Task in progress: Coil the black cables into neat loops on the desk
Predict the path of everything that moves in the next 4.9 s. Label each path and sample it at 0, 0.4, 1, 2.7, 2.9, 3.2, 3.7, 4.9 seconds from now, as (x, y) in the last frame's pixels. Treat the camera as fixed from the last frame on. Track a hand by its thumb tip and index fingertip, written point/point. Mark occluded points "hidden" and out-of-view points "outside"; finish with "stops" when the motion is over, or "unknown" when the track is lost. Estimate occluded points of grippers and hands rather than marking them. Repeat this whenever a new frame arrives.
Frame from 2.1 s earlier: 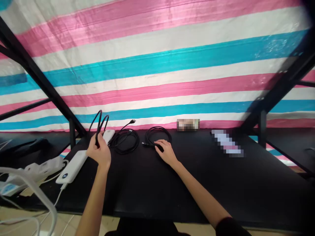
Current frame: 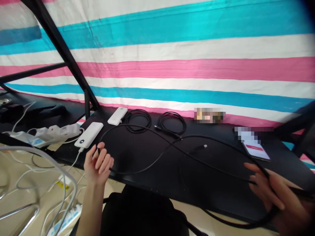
black cable: (182, 154) (184, 150) (170, 165) (165, 170) (171, 162) (162, 160) (158, 160) (153, 147)
left hand: (98, 146)/(99, 149) (128, 153)/(125, 172) (171, 142)/(172, 133) (148, 154)/(145, 155) (159, 161)/(155, 164) (137, 161)/(148, 156) (178, 176)/(180, 160) (87, 134)/(92, 142)

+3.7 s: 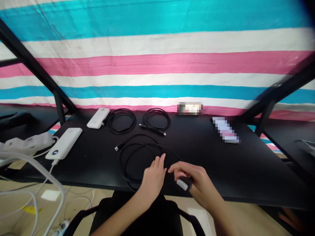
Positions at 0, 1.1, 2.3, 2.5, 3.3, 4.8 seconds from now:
black cable: (143, 161) (133, 149) (145, 154) (147, 154) (149, 157) hidden
left hand: (164, 172)/(165, 156) (56, 145)/(64, 153) (134, 159)/(138, 152) (134, 158)/(137, 151) (148, 186)/(146, 183) (117, 143)/(117, 146)
right hand: (179, 175)/(170, 178) (266, 151)/(242, 155) (198, 146)/(198, 148) (197, 148)/(195, 147) (161, 180)/(159, 176) unknown

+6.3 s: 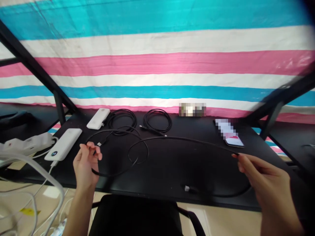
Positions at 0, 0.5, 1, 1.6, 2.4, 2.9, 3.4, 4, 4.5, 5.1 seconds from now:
black cable: (143, 149) (154, 159) (156, 167) (184, 171) (171, 152) (185, 169) (197, 159) (162, 147) (159, 160) (163, 184)
left hand: (87, 142)/(92, 148) (124, 154)/(135, 157) (170, 197)/(185, 182) (144, 160)/(147, 165) (69, 139)/(76, 144) (130, 152)/(122, 141) (155, 157)/(159, 157) (142, 147)/(145, 136) (130, 153)/(139, 150) (144, 165)/(150, 165)
right hand: (237, 156)/(237, 163) (205, 163)/(202, 163) (171, 171)/(164, 148) (230, 150)/(223, 157) (278, 156)/(270, 150) (282, 173)/(271, 171) outside/(289, 179) (183, 163)/(182, 147) (179, 160)/(180, 147) (181, 172)/(178, 166)

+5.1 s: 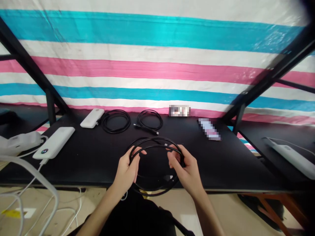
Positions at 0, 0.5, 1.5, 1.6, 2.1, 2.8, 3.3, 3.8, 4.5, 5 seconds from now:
black cable: (156, 165) (158, 165) (161, 145) (159, 145) (162, 138) (159, 151) (147, 143) (154, 132) (145, 125) (152, 140)
left hand: (139, 152)/(144, 153) (143, 152)/(147, 145) (148, 149)/(147, 146) (140, 142)/(139, 150) (138, 137)/(138, 151) (150, 141)/(137, 161) (115, 130)/(110, 155) (145, 140)/(142, 147) (134, 119)/(137, 121) (145, 129)/(141, 134)
right hand: (170, 153)/(168, 149) (165, 148)/(163, 146) (173, 134)/(173, 132) (176, 134)/(176, 132) (175, 138)/(183, 153) (165, 148)/(159, 140) (166, 139)/(173, 153) (168, 131)/(175, 143) (153, 125)/(155, 132) (158, 125)/(163, 119)

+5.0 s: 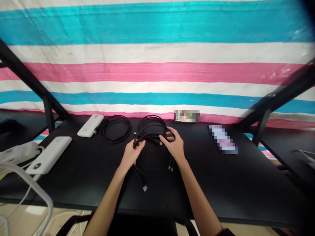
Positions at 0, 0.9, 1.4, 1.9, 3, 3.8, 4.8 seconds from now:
black cable: (154, 154) (153, 157) (143, 143) (150, 139) (146, 160) (147, 159) (145, 141)
left hand: (146, 142)/(141, 147) (145, 144)/(145, 142) (122, 136)/(123, 143) (140, 139)/(137, 151) (134, 139)/(139, 144) (137, 141)/(140, 142) (135, 139)/(131, 137)
right hand: (161, 136)/(166, 128) (161, 137)/(168, 143) (152, 143)/(151, 145) (166, 136)/(162, 148) (155, 140)/(152, 136) (156, 139)/(156, 144) (159, 139)/(157, 144)

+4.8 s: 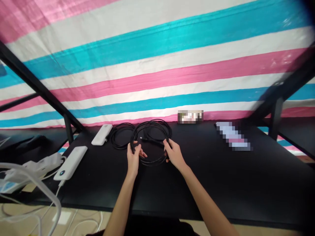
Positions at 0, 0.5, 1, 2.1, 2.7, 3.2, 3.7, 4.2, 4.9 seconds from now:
black cable: (150, 144) (155, 134) (158, 133) (155, 132) stops
black cable: (123, 136) (123, 136) (123, 136) hidden (142, 175) (145, 187) (148, 174) (146, 171) (147, 148)
left hand: (141, 143)/(137, 142) (149, 136)/(146, 135) (151, 135)/(146, 132) unknown
right hand: (163, 141)/(162, 146) (163, 139)/(163, 138) (166, 138)/(170, 131) (161, 140)/(155, 143) (148, 160)/(144, 148) (152, 157)/(147, 152) (152, 152)/(151, 148) (159, 143)/(159, 143) (181, 134)/(178, 135)

